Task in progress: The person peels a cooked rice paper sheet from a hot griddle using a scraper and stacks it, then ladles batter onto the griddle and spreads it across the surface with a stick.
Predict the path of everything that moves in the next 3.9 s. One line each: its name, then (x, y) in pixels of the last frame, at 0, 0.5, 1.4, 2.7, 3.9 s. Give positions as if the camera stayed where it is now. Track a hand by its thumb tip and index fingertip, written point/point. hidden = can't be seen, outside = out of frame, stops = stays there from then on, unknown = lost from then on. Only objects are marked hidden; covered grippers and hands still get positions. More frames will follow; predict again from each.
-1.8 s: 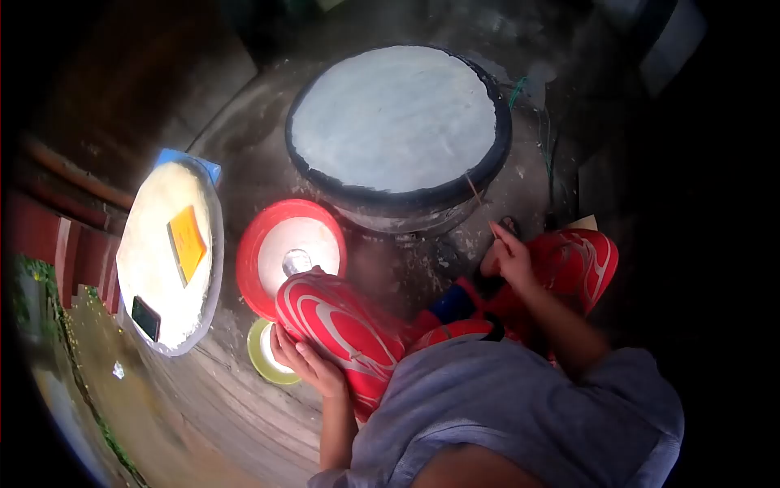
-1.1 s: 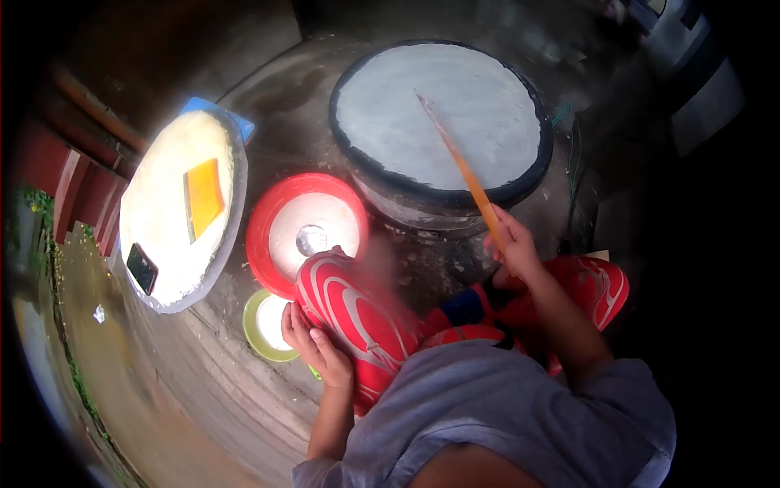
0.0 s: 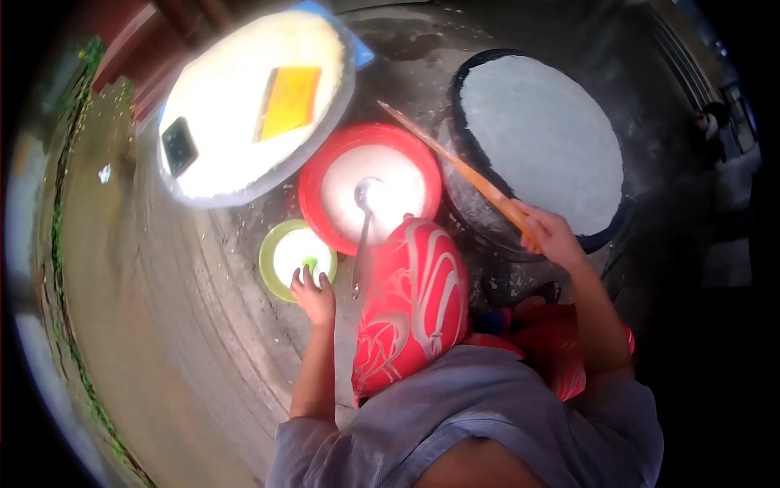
long wooden spreading stick: (469, 174) (337, 242) (332, 230) (400, 189) (400, 189)
green silicone brush: (310, 265) (304, 275) (298, 276) (302, 291) (302, 291)
yellow scraper: (288, 102) (288, 102) (288, 102) (303, 74) (638, 178)
left hand: (322, 277)/(305, 267) (313, 300)/(318, 304) (304, 295)/(315, 301) (281, 99)/(287, 96) (464, 229)/(441, 194)
right hand: (529, 221)/(515, 202) (354, 233)/(355, 230) (353, 218)/(343, 222) (488, 247)/(490, 233) (643, 179)/(658, 175)

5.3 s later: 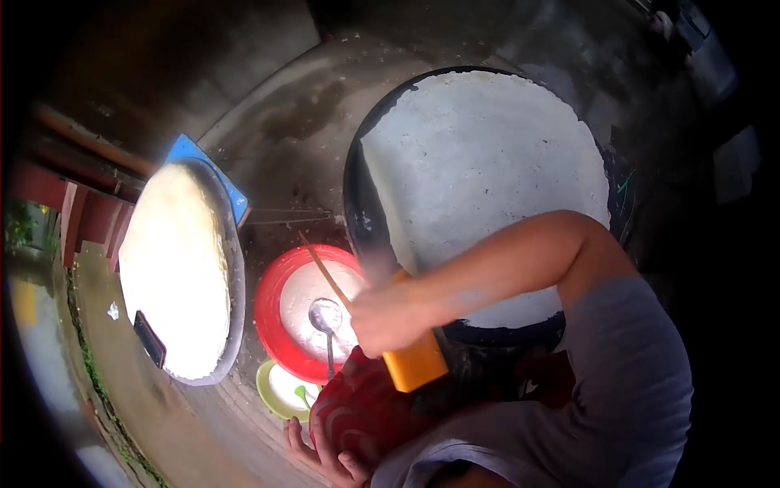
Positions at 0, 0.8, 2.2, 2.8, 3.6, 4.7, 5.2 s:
yellow scraper: (412, 354) (617, 269) (511, 367) (473, 342) (521, 411) (376, 254) (194, 429)
cooked rice paper sheet: (485, 183) (485, 183) (497, 187) (500, 169) (497, 222) (271, 280) (115, 307)
left hand: (341, 449)/(312, 419) (341, 474)/(321, 448) (454, 321)/(472, 295) (472, 251)/(470, 242) (445, 356)/(458, 345) (117, 331)/(111, 312) (103, 374)/(92, 364)
right hand: (386, 340)/(388, 335) (622, 273)/(632, 266) (541, 378)/(537, 369) (491, 356)/(481, 348) (547, 420)/(549, 408) (290, 33)/(257, 40) (139, 373)/(120, 370)

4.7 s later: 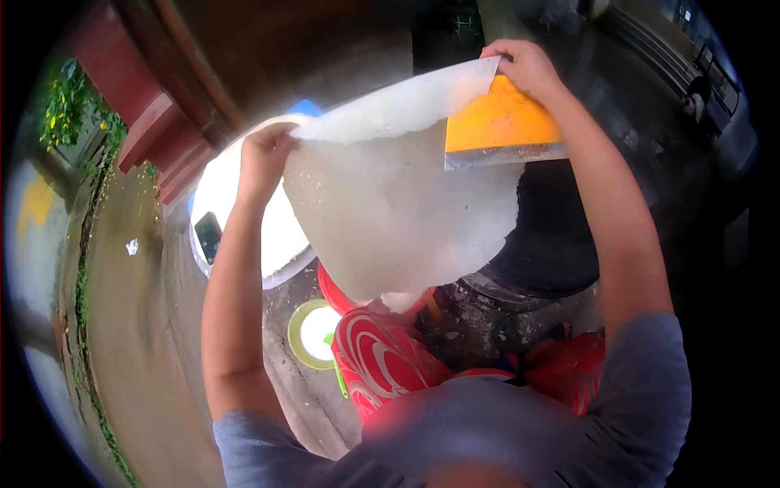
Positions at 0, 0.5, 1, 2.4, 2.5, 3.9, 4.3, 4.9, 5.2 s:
long wooden spreading stick: (431, 305) (431, 305) (431, 305) (431, 305) (431, 305) (452, 299) (405, 295) (347, 326) (344, 322)
green silicone brush: (339, 370) (339, 370) (339, 370) (339, 370) (339, 370) (339, 370) (330, 351) (317, 345) (305, 347)
yellow scraper: (502, 126) (326, 221) (322, 245) (299, 196) stops
cooked rice paper sheet: (396, 183) (243, 161) (257, 198) (266, 206) stops
left hand: (294, 142)/(297, 130) (178, 212)/(178, 194) (209, 259)/(211, 249) (238, 240)/(213, 246) (240, 242)/(208, 244) (358, 361)/(349, 348) (348, 365)/(332, 362) (340, 367)/(346, 370) (330, 363)/(337, 368)
right hand: (499, 59)/(487, 56) (324, 155)/(308, 147) (309, 209)/(297, 206) (308, 192)/(312, 194) (321, 197)/(327, 195) (504, 348)/(494, 322) (461, 309)/(444, 292) (368, 321)/(360, 318) (366, 321)/(360, 324)

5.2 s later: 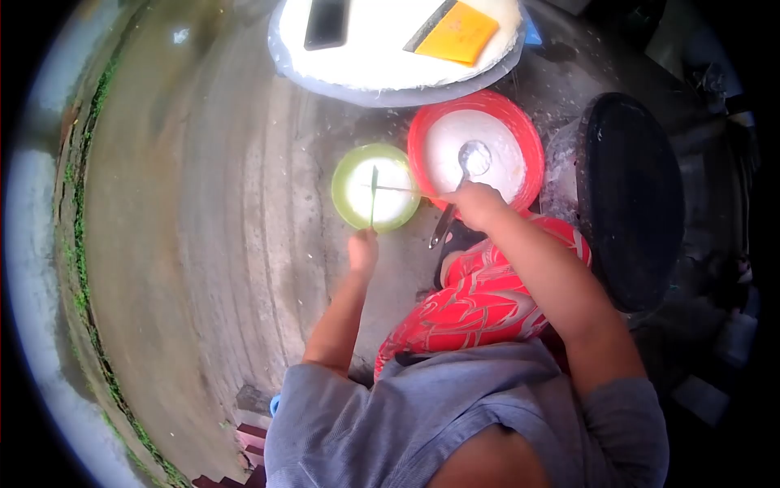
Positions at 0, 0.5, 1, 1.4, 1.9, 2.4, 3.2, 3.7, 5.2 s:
long wooden spreading stick: (427, 193) (504, 178) (616, 207) (609, 233) (605, 225) (607, 227) (626, 230) (642, 233) (653, 202)
green silicone brush: (373, 200) (401, 208) (616, 237) (616, 237) (616, 237) (616, 237) (616, 237) (616, 237) hidden
metal ladle: (459, 190) (459, 190) (470, 184) (465, 175) (470, 176) (432, 166) (482, 176) (585, 115) (671, 108)
left hand: (370, 226)/(373, 235) (397, 227)/(385, 229) (470, 196)/(474, 203) (456, 195)/(450, 193) (461, 193)/(455, 192) (433, 189)/(426, 187) (474, 207)/(480, 217) (601, 156)/(600, 160) (679, 122)/(690, 132)
right hand: (461, 208)/(449, 205) (550, 194)/(531, 183) (648, 294)/(648, 272) (628, 312)/(630, 293) (627, 302)/(629, 282) (626, 303)/(629, 284) (630, 308)/(631, 293) (625, 312)/(629, 297) (641, 253)/(646, 230)

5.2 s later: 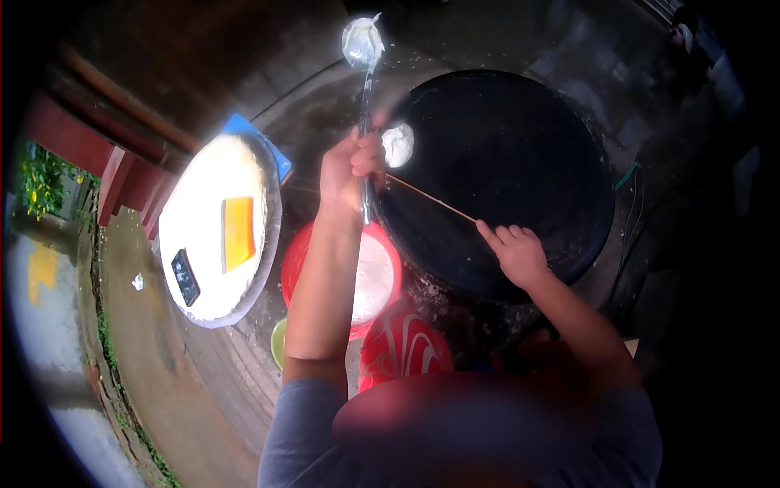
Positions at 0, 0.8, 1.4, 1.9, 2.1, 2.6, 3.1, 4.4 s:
long wooden spreading stick: (448, 206) (458, 154) (442, 150) (486, 140) (487, 121) (505, 142) (520, 133) (579, 169)
metal ladle: (366, 112) (336, 286) (338, 296) (337, 295) (340, 294) (336, 293) (339, 292) (321, 294)
left hand: (360, 130)/(382, 117) (330, 314)/(346, 297) (334, 319)/(348, 305) (332, 319)/(346, 305) (335, 319)/(348, 307) (333, 317)/(346, 305) (332, 319)/(347, 307) (316, 312)/(325, 302)
right hand: (504, 244)/(485, 222) (496, 195)/(487, 171) (471, 191)/(463, 164) (497, 173)/(500, 150) (504, 157)/(502, 133) (509, 178)/(514, 151) (531, 180)/(534, 151) (578, 215)/(587, 202)

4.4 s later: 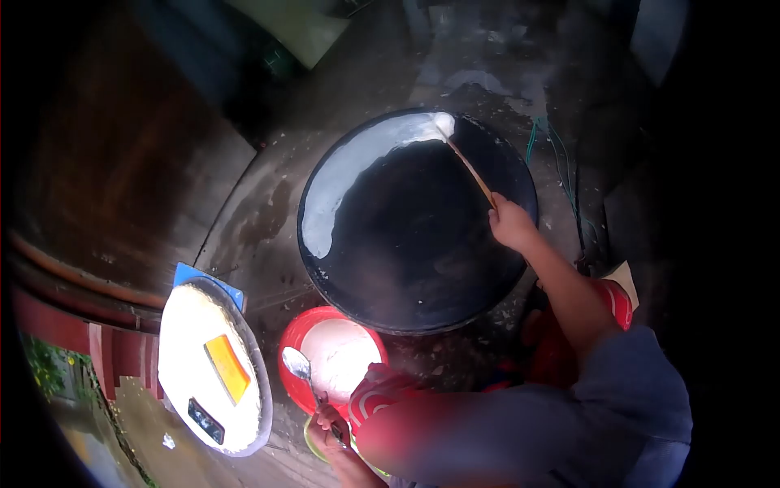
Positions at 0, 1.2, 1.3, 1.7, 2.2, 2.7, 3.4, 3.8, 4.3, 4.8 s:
long wooden spreading stick: (473, 171) (479, 164) (486, 165) (419, 196) (415, 206) (396, 245) (399, 282) (400, 295) (359, 342) (357, 350)
metal ladle: (313, 390) (311, 383) (310, 382) (309, 382) (314, 386) (314, 388) (314, 399) (312, 403) (307, 412) (310, 414)
left hand: (318, 406)/(320, 396) (316, 395)/(322, 383) (316, 397)/(323, 386) (318, 397)/(324, 386) (319, 398)/(325, 388) (320, 402)/(327, 392) (321, 412)/(326, 401) (318, 418)/(327, 408) (316, 425)/(323, 416) (317, 427)/(326, 418)
right hand: (493, 210)/(496, 193) (500, 184)/(492, 177) (502, 187)/(496, 180) (442, 206)/(436, 200) (456, 215)/(446, 209) (429, 250)/(420, 244) (440, 294)/(431, 287) (446, 350)/(438, 327) (376, 376)/(372, 340) (373, 379)/(366, 348)

